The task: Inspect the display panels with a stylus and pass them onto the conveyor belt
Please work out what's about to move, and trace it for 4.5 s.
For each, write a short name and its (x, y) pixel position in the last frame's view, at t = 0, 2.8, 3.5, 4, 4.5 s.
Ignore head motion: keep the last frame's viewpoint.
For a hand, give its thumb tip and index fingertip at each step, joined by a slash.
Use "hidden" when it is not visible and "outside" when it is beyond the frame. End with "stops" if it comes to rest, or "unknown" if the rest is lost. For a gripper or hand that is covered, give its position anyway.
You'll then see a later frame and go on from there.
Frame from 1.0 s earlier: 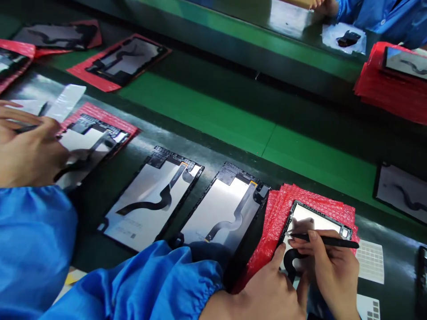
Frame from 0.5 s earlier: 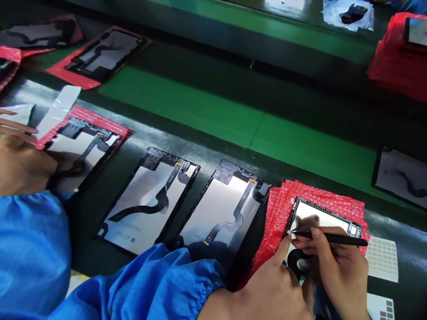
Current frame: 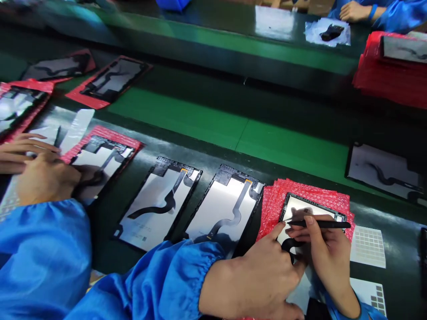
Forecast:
black tweezers: (319, 224) hidden (404, 267) (410, 299) (407, 296)
display panel with flex cable: (387, 172) hidden (297, 272) (299, 255) (299, 255)

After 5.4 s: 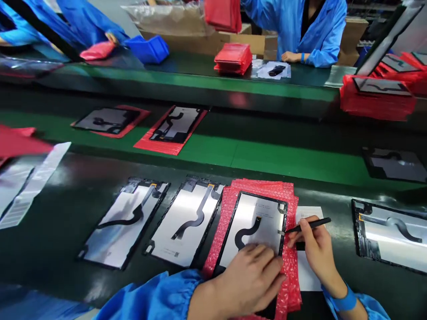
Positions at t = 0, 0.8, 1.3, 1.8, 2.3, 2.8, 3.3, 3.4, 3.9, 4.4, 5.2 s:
black tweezers: (308, 225) (305, 229) (306, 228) (326, 216) (324, 205) (322, 202) (308, 207) (274, 211) (257, 209) stops
left hand: (282, 280)/(279, 269) (276, 274)/(282, 248) (280, 275)/(282, 241) (279, 269)/(281, 239) (276, 276)/(279, 239) (276, 285)/(280, 243) (248, 266)/(263, 236) (251, 265)/(263, 238) (258, 263)/(271, 243) (251, 262)/(267, 246) (250, 270)/(257, 245)
right hand: (301, 219)/(301, 227) (297, 224)/(296, 234) (300, 222)/(299, 232) (317, 212)/(318, 218) (314, 201)/(317, 207) (313, 198)/(317, 205) (295, 201)/(301, 209) (262, 205)/(271, 214) (245, 205)/(256, 212) (245, 205)/(256, 213) (249, 200)/(255, 210)

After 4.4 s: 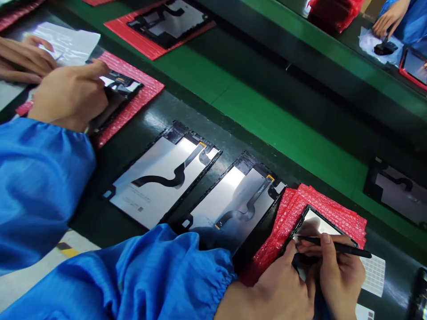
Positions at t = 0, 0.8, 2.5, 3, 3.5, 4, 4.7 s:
black tweezers: (336, 246) (336, 243) hidden (403, 311) (424, 309) (408, 298) outside
display panel with flex cable: (314, 260) (314, 260) (320, 125) (276, 92) stops
display panel with flex cable: (398, 194) (398, 194) (398, 194) (323, 149) (348, 157) (294, 245) (306, 252)
red bubble-wrap sleeve: (312, 260) (312, 260) (312, 134) (266, 97) stops
left hand: (298, 293)/(309, 275) (298, 304)/(308, 277) (322, 126)/(321, 117) (353, 126)/(342, 125) (378, 179)/(363, 133) (281, 287)/(284, 242) outside/(343, 318)
right hand: (320, 234)/(320, 242) (329, 232)/(319, 237) unknown

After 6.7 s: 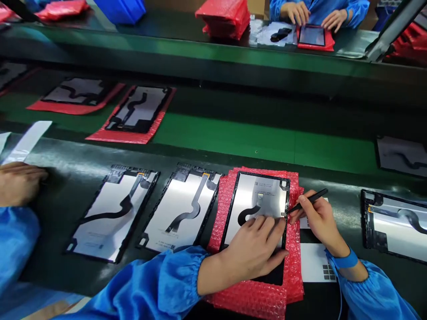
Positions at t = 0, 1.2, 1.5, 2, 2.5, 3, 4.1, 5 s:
black tweezers: (308, 201) (309, 200) (342, 207) (334, 203) (331, 200) (319, 196) (264, 191) (271, 190)
left hand: (284, 251)/(283, 221) (284, 250)/(284, 217) (282, 246)/(283, 215) (276, 239)/(282, 215) (271, 249)/(278, 226) (259, 259)/(264, 222) (254, 240)/(256, 224) (234, 216)/(231, 215)
right hand: (299, 196)/(301, 204) (303, 194)/(304, 203) (338, 200)/(332, 208) (323, 201)/(321, 206) (320, 197)/(319, 204) (311, 190)/(310, 199) (250, 187)/(258, 196) (259, 183)/(265, 192)

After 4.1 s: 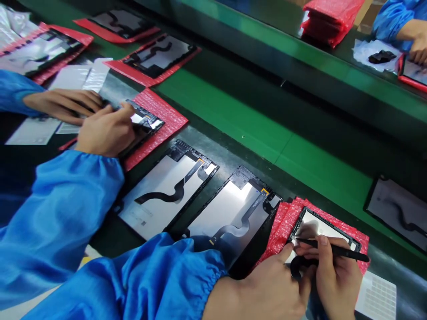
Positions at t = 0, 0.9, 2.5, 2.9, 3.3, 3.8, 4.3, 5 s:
black tweezers: (332, 249) (355, 263) hidden (397, 307) (418, 314) (399, 299) (398, 297) outside
display panel with flex cable: (317, 262) (317, 262) (307, 132) (253, 108) stops
display panel with flex cable: (399, 212) (399, 212) (399, 212) (306, 162) (310, 158) (332, 150) (280, 257) (306, 282)
red bubble-wrap sleeve: (314, 265) (314, 265) (286, 138) (226, 103) stops
left hand: (297, 295)/(302, 275) (292, 265)/(282, 255) (308, 109)/(301, 101) (318, 162)/(310, 159) (317, 157)/(308, 155) (351, 123)/(342, 121) (316, 237)/(308, 217) outside
right hand: (318, 236)/(314, 244) (346, 249)/(335, 252) unknown

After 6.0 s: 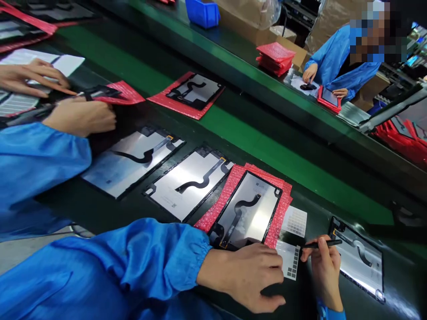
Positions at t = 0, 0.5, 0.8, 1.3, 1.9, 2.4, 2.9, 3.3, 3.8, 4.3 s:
black tweezers: (322, 244) (292, 213) (291, 212) (290, 213) (304, 213) (310, 220) (308, 218) (313, 218) (258, 186) (260, 188)
left hand: (281, 303)/(271, 286) (265, 244)/(270, 224) (265, 240)/(269, 223) (266, 245)/(270, 221) (261, 236)/(271, 222) (269, 234)/(270, 220) (257, 241)/(269, 220) (258, 252)/(269, 223) (240, 240)/(252, 219) (244, 234)/(252, 219)
right hand: (320, 237)/(312, 244) (289, 206)/(287, 213) (286, 207)/(284, 215) (285, 208)/(281, 215) (301, 206)/(295, 214) (303, 213)/(299, 219) (301, 212)/(297, 221) (312, 210)/(307, 218) (250, 179)/(252, 190) (252, 183)/(252, 192)

